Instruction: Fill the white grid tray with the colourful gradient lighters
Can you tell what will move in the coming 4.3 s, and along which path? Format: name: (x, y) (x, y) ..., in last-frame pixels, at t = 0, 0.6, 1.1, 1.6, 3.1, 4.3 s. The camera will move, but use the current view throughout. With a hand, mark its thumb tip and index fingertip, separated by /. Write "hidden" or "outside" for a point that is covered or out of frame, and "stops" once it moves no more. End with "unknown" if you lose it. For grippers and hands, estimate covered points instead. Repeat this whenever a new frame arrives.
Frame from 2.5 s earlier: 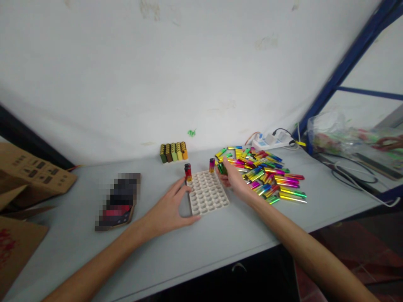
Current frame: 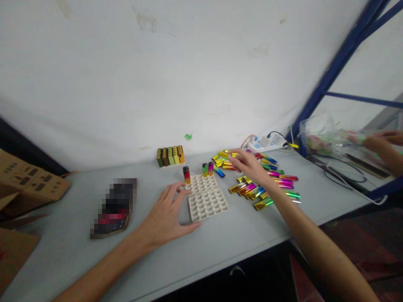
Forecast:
bronze-gold gradient lighter: (234, 157) (226, 165) (226, 177) hidden (193, 174) (193, 174)
left hand: (197, 222)/(192, 194) (195, 216)/(195, 198) (195, 216)/(196, 196) (197, 218)/(198, 199) (197, 219)/(201, 197) (196, 220)/(201, 198)
right hand: (230, 159)/(227, 158) (222, 164)/(223, 171) (222, 167)/(227, 179) unknown

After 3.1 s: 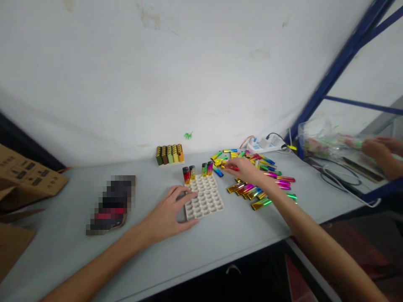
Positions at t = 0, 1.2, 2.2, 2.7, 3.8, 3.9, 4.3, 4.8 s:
blue-yellow gradient lighter: (218, 172) (219, 166) (212, 160) (196, 171) stops
right hand: (224, 169)/(226, 170) (217, 162)/(217, 169) (212, 163)/(211, 167) (195, 171)/(196, 168) (232, 166)/(234, 166) (229, 170)/(232, 170) (226, 171)/(230, 170) (224, 168)/(226, 169)

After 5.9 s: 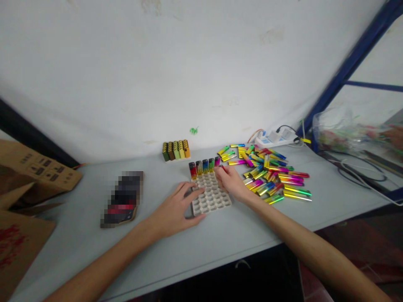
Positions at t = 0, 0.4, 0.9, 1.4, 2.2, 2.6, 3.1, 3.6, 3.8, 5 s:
red-gold gradient lighter: (219, 168) (219, 172) (201, 172) (194, 177) stops
bronze-gold gradient lighter: hidden hidden hidden hidden (233, 162) (230, 161) (237, 145) (214, 164) (218, 170) (217, 175)

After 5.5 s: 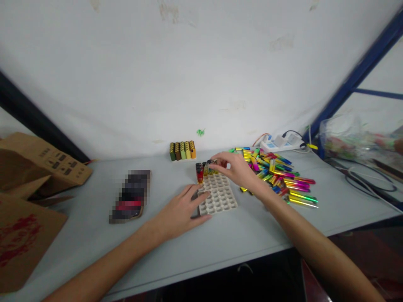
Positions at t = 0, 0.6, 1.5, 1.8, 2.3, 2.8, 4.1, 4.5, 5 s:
magenta-gold gradient lighter: hidden hidden (240, 154) (234, 163) (226, 172) (229, 176) (224, 167) stops
bronze-gold gradient lighter: (246, 187) (246, 187) (246, 187) (246, 187) (246, 187) (246, 187) (246, 187) (245, 183) (248, 161)
right hand: (209, 166)/(210, 164) (206, 173)/(205, 171) (239, 159)/(237, 157) (230, 160)/(232, 164) (221, 166)/(223, 178) (219, 175)/(226, 185) (223, 168)/(230, 170) (246, 188)/(246, 186) (240, 161)/(239, 162)

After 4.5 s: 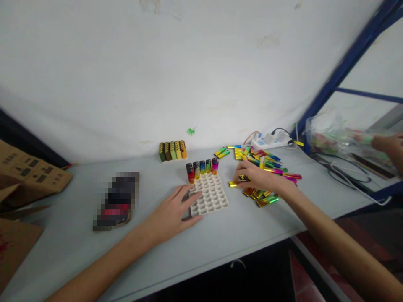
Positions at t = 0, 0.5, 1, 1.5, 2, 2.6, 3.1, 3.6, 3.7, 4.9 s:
bronze-gold gradient lighter: (236, 182) (238, 161) (217, 168) (222, 176) (205, 180) (199, 177) stops
magenta-gold gradient lighter: hidden hidden hidden hidden hidden hidden (249, 154) (240, 151) (235, 150) (221, 170)
right hand: (237, 187)/(237, 185) (231, 161)/(230, 162) (216, 164)/(218, 173) (219, 167)/(224, 179) (201, 173)/(207, 174) (197, 180)/(202, 183) (245, 159)/(250, 159) (237, 151)/(234, 152) (233, 153)/(232, 153) (219, 173)/(218, 178)

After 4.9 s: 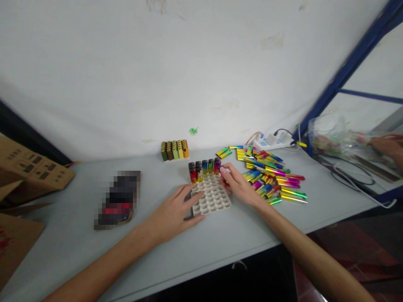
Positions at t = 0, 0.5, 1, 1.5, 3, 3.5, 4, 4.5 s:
blue-yellow gradient lighter: hidden hidden hidden (248, 159) (223, 179) (225, 174) (212, 167) (206, 170)
right hand: (221, 172)/(221, 178) (222, 168)/(224, 173) (227, 171)/(231, 173) (246, 162)/(246, 161) (221, 169)/(220, 183) (224, 167)/(217, 177) (207, 167)/(211, 167) (206, 170)/(211, 168)

